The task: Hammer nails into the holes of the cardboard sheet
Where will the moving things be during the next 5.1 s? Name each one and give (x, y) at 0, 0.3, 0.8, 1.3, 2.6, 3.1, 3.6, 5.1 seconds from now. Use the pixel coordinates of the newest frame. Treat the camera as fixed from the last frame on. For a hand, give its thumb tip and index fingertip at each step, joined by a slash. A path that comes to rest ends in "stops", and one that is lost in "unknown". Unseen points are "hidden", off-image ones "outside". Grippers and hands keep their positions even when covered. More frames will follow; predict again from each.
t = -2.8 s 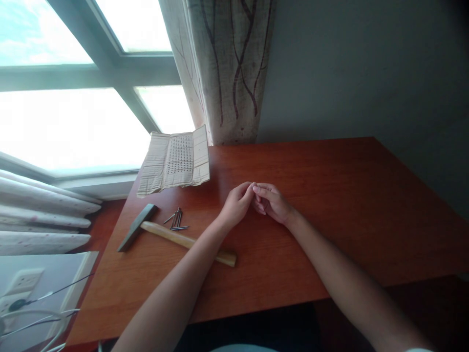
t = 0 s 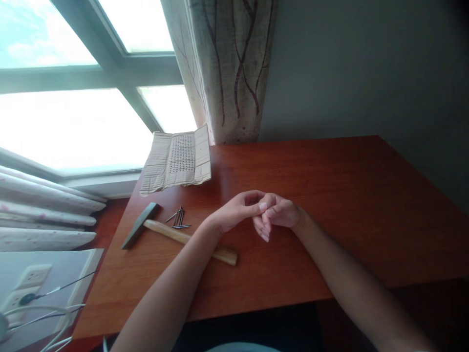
left hand: (269, 207)/(273, 204) (266, 213)/(269, 203) (268, 210)/(265, 200) (266, 212)/(259, 206) (270, 208)/(265, 198) (267, 207)/(262, 198) (259, 210)/(261, 203) (258, 210)/(261, 201)
right hand: (269, 213)/(268, 229) (263, 220)/(262, 234) (244, 227)/(243, 229) (244, 227)/(243, 231) (248, 225)/(246, 226) (247, 222)/(248, 225) (245, 222)/(244, 222) (246, 224)/(243, 224)

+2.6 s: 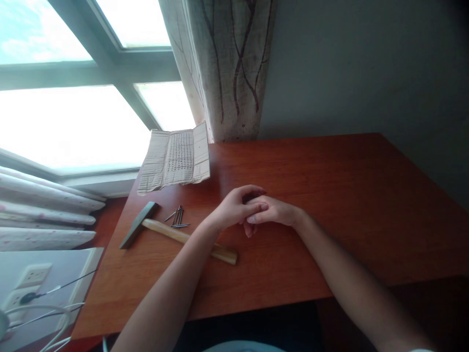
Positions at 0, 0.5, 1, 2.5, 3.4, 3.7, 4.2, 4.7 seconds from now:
left hand: (270, 207)/(265, 197) (268, 206)/(262, 197) (259, 209)/(261, 201) (258, 209)/(261, 200) (259, 208)/(261, 199) (260, 209)/(257, 204) (263, 208)/(259, 204) (227, 180)/(226, 180)
right hand: (248, 224)/(245, 225) (247, 221)/(248, 224) (244, 222)/(244, 222) (246, 223)/(243, 223) (246, 221)/(244, 222) (245, 221)/(245, 221) (245, 221)/(244, 220) (256, 182)/(259, 193)

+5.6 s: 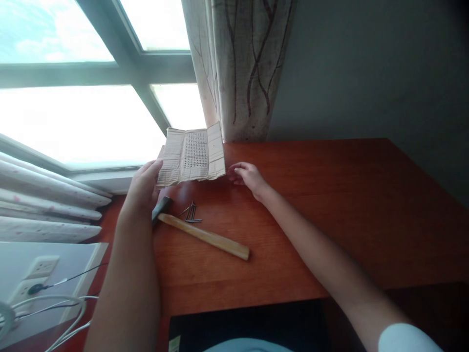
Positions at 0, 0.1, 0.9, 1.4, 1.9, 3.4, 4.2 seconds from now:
wooden-handled hammer: (189, 230) (189, 230) (182, 230) (301, 206) (330, 190) (329, 199) (329, 199)
right hand: (235, 171)/(229, 172) (232, 186)/(229, 189) (198, 243)/(204, 238) (302, 235)/(295, 227) (335, 209)/(335, 198) (293, 203)/(286, 200) (195, 224)/(195, 219)

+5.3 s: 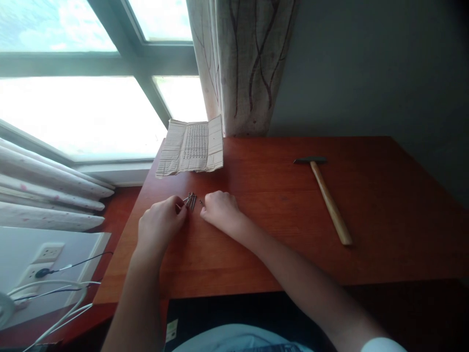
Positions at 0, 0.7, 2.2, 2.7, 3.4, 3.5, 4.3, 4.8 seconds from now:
perforated cardboard sheet: (193, 147) (193, 147) (200, 147) (273, 175) (285, 175) (283, 178) (278, 180) (278, 181)
left hand: (186, 206)/(181, 211) (187, 201)/(185, 202) (182, 151)/(186, 147) (248, 174)/(249, 162) (247, 174)/(255, 173) (243, 172)/(255, 173) (257, 188)/(260, 181) (196, 198)/(190, 204)
right hand: (204, 209)/(206, 207) (200, 205)/(200, 207) (222, 132)/(208, 146) (294, 173)/(285, 180) (312, 170)/(303, 177) (309, 174)/(300, 181) (300, 179)/(297, 186) (323, 177)/(302, 183)

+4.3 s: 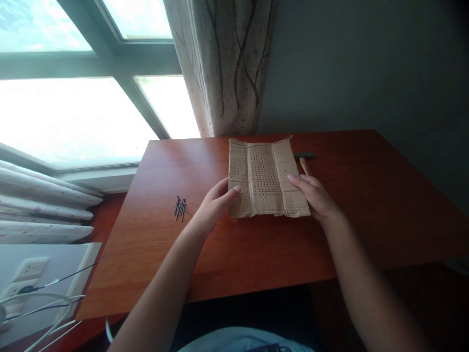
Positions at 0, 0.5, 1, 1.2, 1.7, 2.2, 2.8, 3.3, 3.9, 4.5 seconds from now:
left hand: (244, 188)/(248, 181) (184, 201)/(178, 209) (189, 212)/(183, 217) (189, 212)/(184, 217) (188, 211)/(184, 216) (187, 212)/(184, 217) (176, 207)/(175, 207) (178, 203)/(173, 208) stops
right hand: (287, 176)/(285, 184) (310, 173)/(291, 180) (303, 177)/(296, 184) (302, 177)/(297, 187) (301, 179)/(294, 184) stops

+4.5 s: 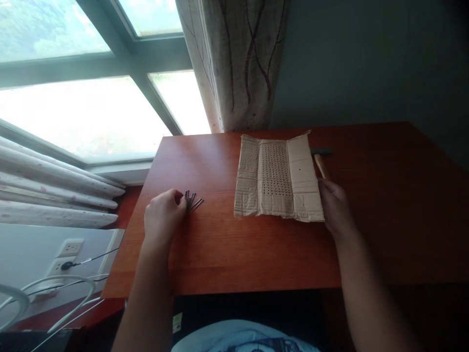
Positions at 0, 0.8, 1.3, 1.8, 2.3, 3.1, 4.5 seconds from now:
left hand: (185, 197)/(183, 201) (196, 201)/(187, 194) (205, 211)/(191, 194) (202, 216)/(192, 195) (194, 203)/(192, 193) (184, 215)/(182, 219) (196, 195)/(200, 194)

